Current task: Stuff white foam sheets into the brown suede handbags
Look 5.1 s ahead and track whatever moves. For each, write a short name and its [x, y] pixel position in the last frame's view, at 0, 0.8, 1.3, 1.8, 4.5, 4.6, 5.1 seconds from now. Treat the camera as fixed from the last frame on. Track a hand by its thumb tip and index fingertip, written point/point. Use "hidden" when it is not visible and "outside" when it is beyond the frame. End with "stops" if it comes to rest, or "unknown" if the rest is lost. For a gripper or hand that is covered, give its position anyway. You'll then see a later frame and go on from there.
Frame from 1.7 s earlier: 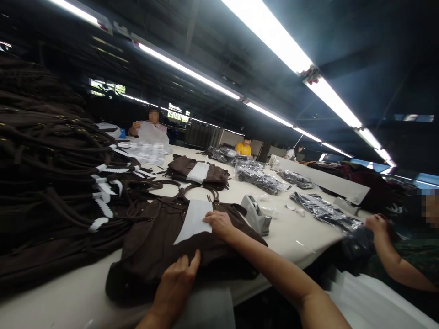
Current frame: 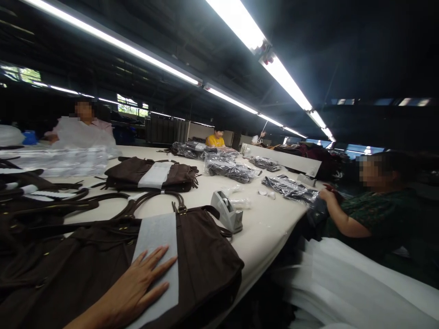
white foam strip: [156, 256] [152, 269] [150, 293] [160, 281] [154, 275] [156, 271] [158, 260]
left hand: [166, 285]/[177, 257] [171, 287]/[177, 258] [158, 274]/[166, 265] [133, 291]/[141, 276] [142, 279]/[137, 287] [143, 273]/[141, 275] [163, 274]/[165, 254]

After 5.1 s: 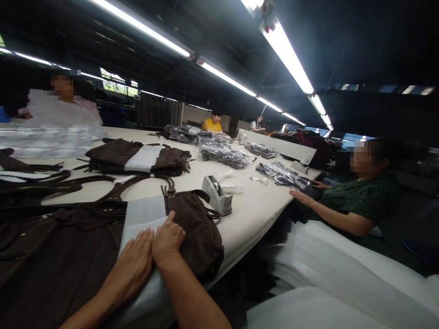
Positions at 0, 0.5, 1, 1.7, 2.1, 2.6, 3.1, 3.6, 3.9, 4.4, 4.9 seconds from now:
white foam strip: [144, 242] [149, 247] [146, 241] [148, 244] [146, 260] [148, 256] [147, 255] [147, 256] [148, 258] [146, 252] [146, 247]
piece of clear tape: hidden hidden [221, 190] [232, 209] [225, 206] [158, 225] [156, 226] [155, 228] [151, 226] stops
left hand: [149, 255]/[152, 237] [164, 254]/[162, 230] [165, 252]/[163, 230] [163, 255]/[162, 231] [167, 254]/[163, 231] [165, 250]/[152, 232] [165, 250]/[152, 232] [163, 251]/[150, 234] [164, 250]/[151, 233] [163, 252]/[151, 234] [162, 252]/[156, 240]
right hand: [161, 231]/[170, 218] [218, 189]/[221, 190] [219, 188]/[223, 192] [232, 205]/[233, 211] [221, 202]/[221, 207] [155, 216]/[153, 218] unknown

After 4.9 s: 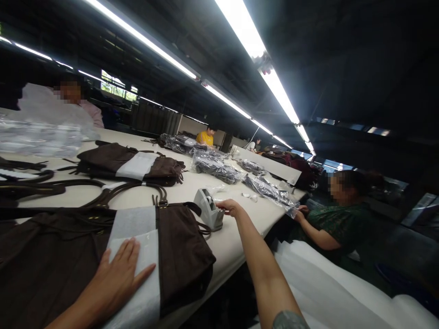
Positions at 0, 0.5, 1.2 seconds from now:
white foam strip: [132, 260] [134, 261] [132, 273]
piece of clear tape: hidden [223, 221] [131, 240]
left hand: [149, 267]/[142, 254] [146, 269]/[143, 255] [148, 262]/[135, 246]

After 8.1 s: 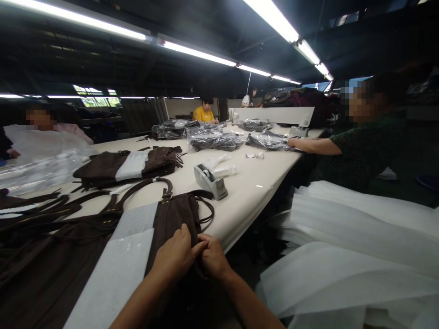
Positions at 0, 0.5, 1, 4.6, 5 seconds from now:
brown suede handbag: [110, 270] [108, 272] [103, 270] [127, 281] [129, 271]
white foam strip: [120, 261] [117, 263] [114, 264] [125, 287] [137, 270]
left hand: [203, 241]/[185, 226] [177, 235]/[182, 224] [184, 240]/[188, 225] [183, 218]/[187, 211] [189, 220]/[192, 211]
right hand: [195, 250]/[186, 249] [187, 234]/[182, 219] unknown

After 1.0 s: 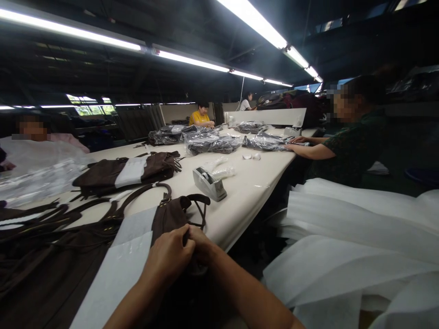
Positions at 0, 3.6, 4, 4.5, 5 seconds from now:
brown suede handbag: [110, 271] [133, 282] [134, 272] [137, 263] [135, 261]
white foam strip: [120, 265] [131, 287] [142, 270] [145, 260] [143, 251]
left hand: [186, 240]/[189, 226] [185, 219]/[188, 212] [190, 221]/[193, 213] [194, 225]/[193, 207] [203, 221]/[198, 209]

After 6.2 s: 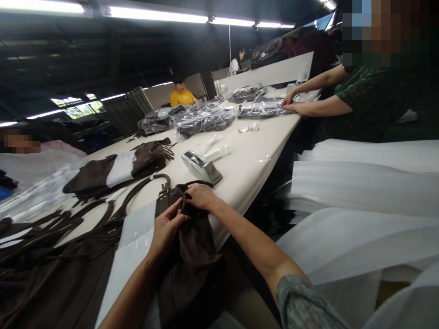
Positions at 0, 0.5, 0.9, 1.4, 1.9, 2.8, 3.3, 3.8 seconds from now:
brown suede handbag: [127, 260] [127, 263] [122, 266] [125, 277] [127, 265] [124, 287] [106, 303] [88, 310]
white foam strip: [132, 254] [132, 256] [133, 256] [132, 266] [133, 262] [140, 267] [117, 284] [95, 294]
left hand: [190, 215]/[183, 198] [193, 215]/[186, 198] [196, 210]/[190, 199] [197, 205]/[196, 200] [196, 205]/[192, 196] [197, 204]/[190, 198] [25, 310]/[44, 283] outside
right hand: [182, 201]/[185, 199] [204, 182]/[201, 181] [206, 239]/[200, 241] [219, 259]/[213, 253] [209, 255]/[212, 253] [199, 262]/[202, 252] unknown

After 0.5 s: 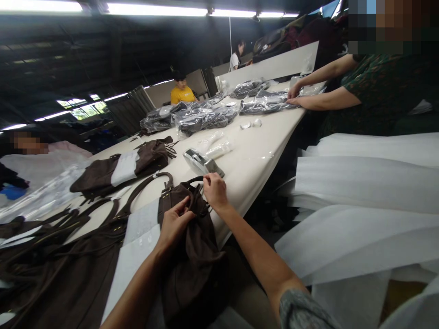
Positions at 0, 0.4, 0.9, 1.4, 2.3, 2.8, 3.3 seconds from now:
brown suede handbag: [130, 260] [126, 263] [129, 274] [130, 263] [130, 283] [111, 300] [94, 307]
white foam strip: [136, 254] [136, 253] [136, 263] [136, 260] [144, 264] [120, 282] [100, 291]
left hand: [195, 213]/[188, 197] [198, 209]/[192, 197] [199, 203]/[198, 199] [198, 203]/[194, 195] [199, 202]/[192, 196] [33, 306]/[51, 279] outside
right hand: [205, 180]/[202, 179] [208, 237]/[202, 240] [221, 258]/[215, 251] [212, 253]/[214, 251] [201, 260]/[205, 249] unknown

